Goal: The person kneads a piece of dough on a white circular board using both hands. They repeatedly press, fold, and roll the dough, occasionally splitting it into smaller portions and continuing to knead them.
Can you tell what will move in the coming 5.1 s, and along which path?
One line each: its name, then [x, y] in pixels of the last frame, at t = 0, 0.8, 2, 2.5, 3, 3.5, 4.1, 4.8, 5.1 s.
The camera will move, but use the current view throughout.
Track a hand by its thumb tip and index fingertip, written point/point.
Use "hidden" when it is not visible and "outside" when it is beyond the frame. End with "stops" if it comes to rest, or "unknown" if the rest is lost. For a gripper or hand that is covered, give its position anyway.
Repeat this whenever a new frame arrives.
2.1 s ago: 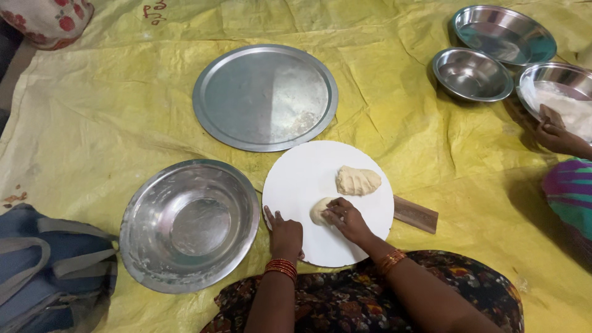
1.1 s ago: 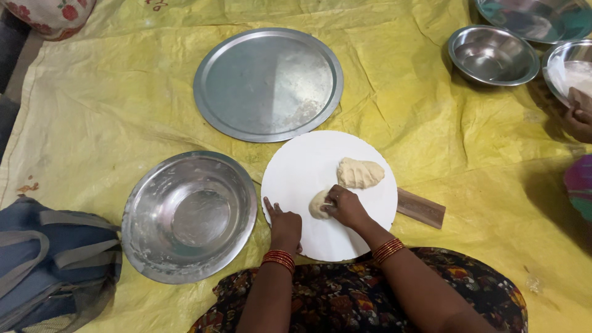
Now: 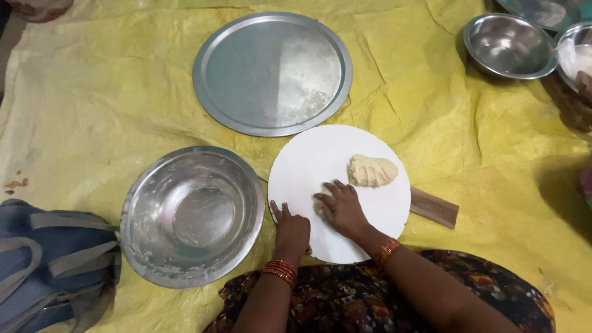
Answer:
smooth pale dough piece: [328, 200] [328, 210] [322, 194] [330, 226] [319, 191] [333, 230] [323, 201] [322, 191] [332, 210]
right hand: [320, 210]/[316, 197] [318, 221]/[322, 210] [306, 203]/[316, 189] [321, 238]/[326, 217] [301, 180]/[314, 178] [319, 234]/[329, 225] [306, 219]/[305, 193] [305, 209]/[312, 185] [325, 233]/[324, 213]

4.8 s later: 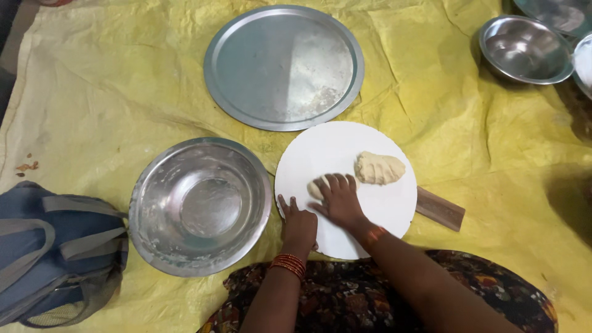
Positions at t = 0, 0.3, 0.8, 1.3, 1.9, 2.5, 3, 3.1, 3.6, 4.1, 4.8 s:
smooth pale dough piece: [328, 187] [338, 205] [317, 183] [338, 210] [336, 190] [357, 222] [348, 214] stops
left hand: [309, 246]/[302, 234] [312, 245]/[305, 236] [307, 251]/[298, 235] [310, 245]/[302, 236] [313, 246]/[301, 235] [315, 244]/[299, 220] [318, 235]/[296, 238] [313, 236]/[299, 240] [308, 249]/[294, 249] [335, 301]/[327, 292] [369, 307]/[362, 309]
right hand: [311, 204]/[319, 181] [330, 228]/[330, 209] [298, 180]/[312, 175] [321, 226]/[330, 210] [306, 190]/[318, 188] [326, 242]/[335, 231] [370, 217]/[370, 212] [384, 208]/[384, 203] [388, 211]/[390, 206] [383, 215]/[385, 209] [383, 215]/[385, 209]

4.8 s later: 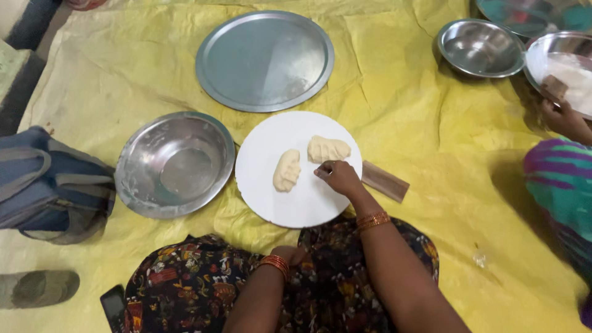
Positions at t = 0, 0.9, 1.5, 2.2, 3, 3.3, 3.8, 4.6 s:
smooth pale dough piece: [287, 170] [287, 170] [272, 164] [258, 143] [269, 158] [277, 169] [262, 152] [263, 182]
left hand: [303, 262]/[298, 266] [312, 251]/[309, 251] [274, 232]/[272, 222] [281, 240]/[282, 210] [287, 238]/[283, 229] [286, 236]/[276, 231] [282, 237]/[276, 231] [285, 240]/[276, 237]
right hand: [315, 176]/[321, 174] [305, 189]/[312, 188] [268, 185]/[280, 155] [251, 157]/[260, 145] [273, 190]/[270, 172] [285, 179]/[288, 179] [252, 165]/[262, 159] [256, 191]/[273, 185]

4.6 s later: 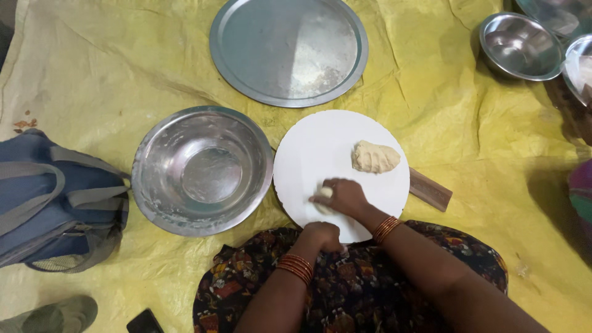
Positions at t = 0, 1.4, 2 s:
smooth pale dough piece: [328, 197] [312, 164] [326, 185]
right hand: [313, 202]/[327, 192] [298, 182]/[305, 161] [336, 173]/[341, 169]

